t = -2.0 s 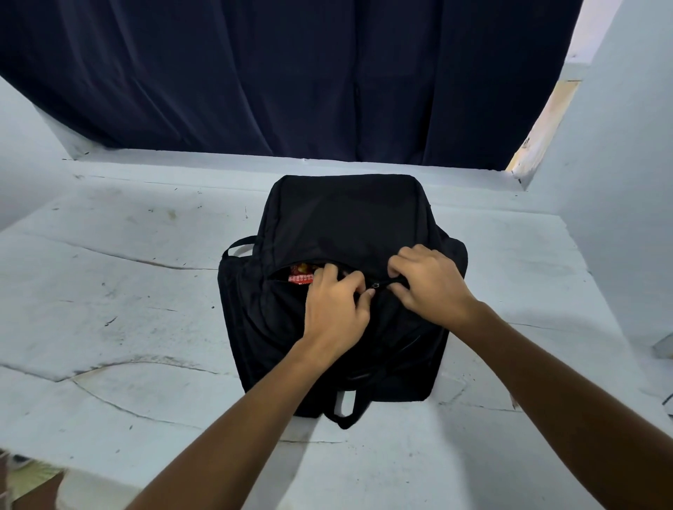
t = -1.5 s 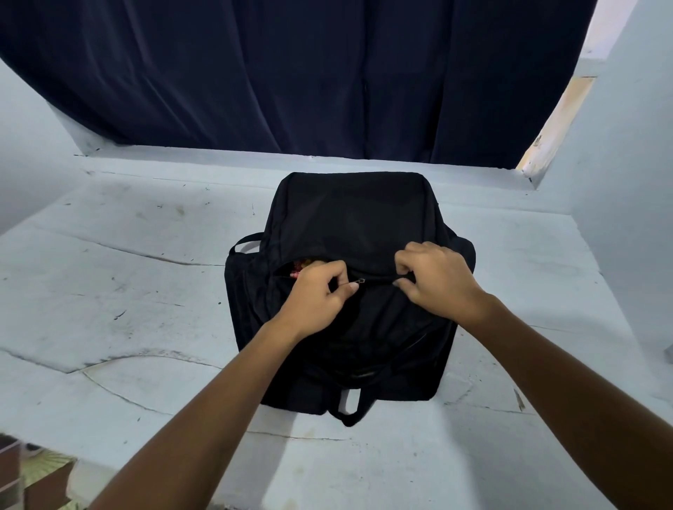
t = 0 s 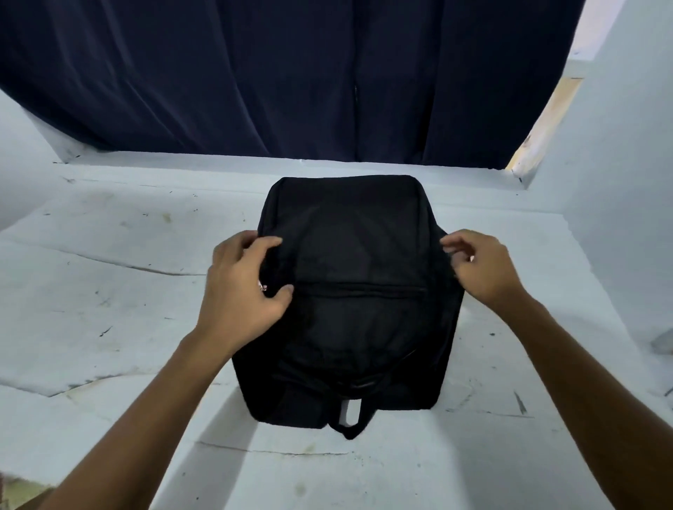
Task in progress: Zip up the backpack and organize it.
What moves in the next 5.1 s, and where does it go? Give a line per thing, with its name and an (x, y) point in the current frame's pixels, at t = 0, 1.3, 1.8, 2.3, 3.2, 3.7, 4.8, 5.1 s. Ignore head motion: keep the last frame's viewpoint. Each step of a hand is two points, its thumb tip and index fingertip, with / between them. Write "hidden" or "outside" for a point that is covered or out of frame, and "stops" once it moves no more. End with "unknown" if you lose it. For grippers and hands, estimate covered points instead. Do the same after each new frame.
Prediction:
black backpack: (349, 297) (329, 282) (305, 317) (299, 311) (310, 307) (322, 313) (329, 264) (341, 157)
left hand: (291, 286)/(280, 245) (440, 309)/(447, 287) (309, 436)/(327, 402) (321, 401)/(322, 402) (204, 352)/(200, 355) (225, 285)/(223, 280) (228, 262)/(245, 259) (218, 78)/(223, 66)
right hand: (458, 260)/(438, 246) (407, 411)/(399, 414) (324, 413)/(323, 425) (333, 408)/(331, 376) (235, 370)/(242, 348) (280, 426)/(272, 418) (442, 261)/(416, 262) (443, 51)/(435, 52)

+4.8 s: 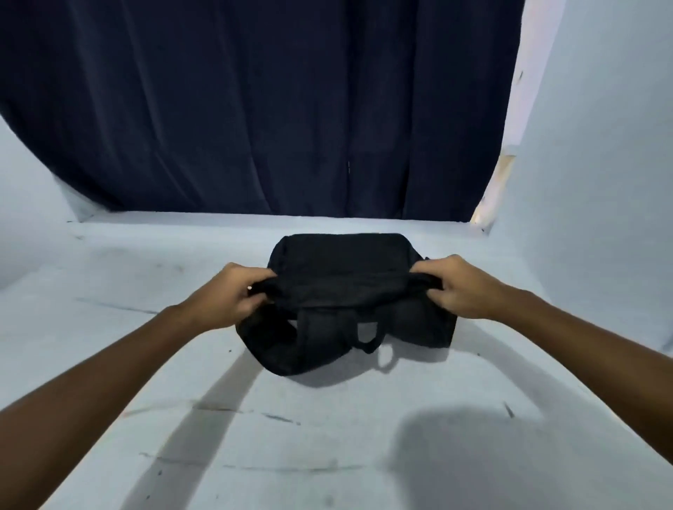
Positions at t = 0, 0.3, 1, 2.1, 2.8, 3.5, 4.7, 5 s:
black backpack: (347, 294) (357, 214) (340, 215) (308, 234) (247, 217) (267, 216) (319, 199) (320, 199)
left hand: (262, 297)/(277, 293) (270, 162)/(277, 156) (270, 134)/(264, 119) (349, 242)/(293, 187) (204, 229)/(197, 213) (201, 204)/(212, 209) (255, 186)/(267, 206) (258, 186)/(268, 207)
right hand: (434, 289)/(414, 290) (422, 149)/(417, 150) (404, 188)/(398, 193) (308, 175)/(309, 194) (320, 187)/(343, 188) (326, 224)/(327, 223) (378, 199)/(374, 221) (375, 196)/(374, 220)

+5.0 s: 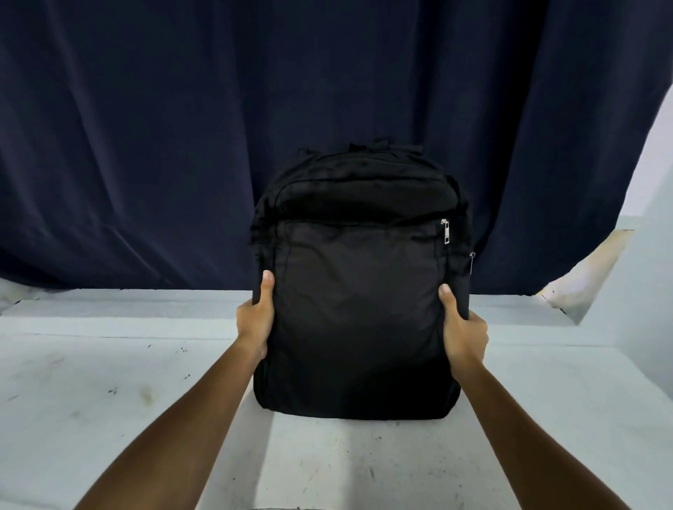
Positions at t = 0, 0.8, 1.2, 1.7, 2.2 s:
left hand: (268, 269)/(281, 295) (277, 287)/(280, 297) (292, 302)/(277, 306) (258, 289)/(279, 305) (259, 287)/(277, 305)
right hand: (447, 285)/(439, 313) (451, 296)/(460, 297) (426, 302)/(460, 296) (457, 300)/(455, 330) (443, 280)/(454, 277)

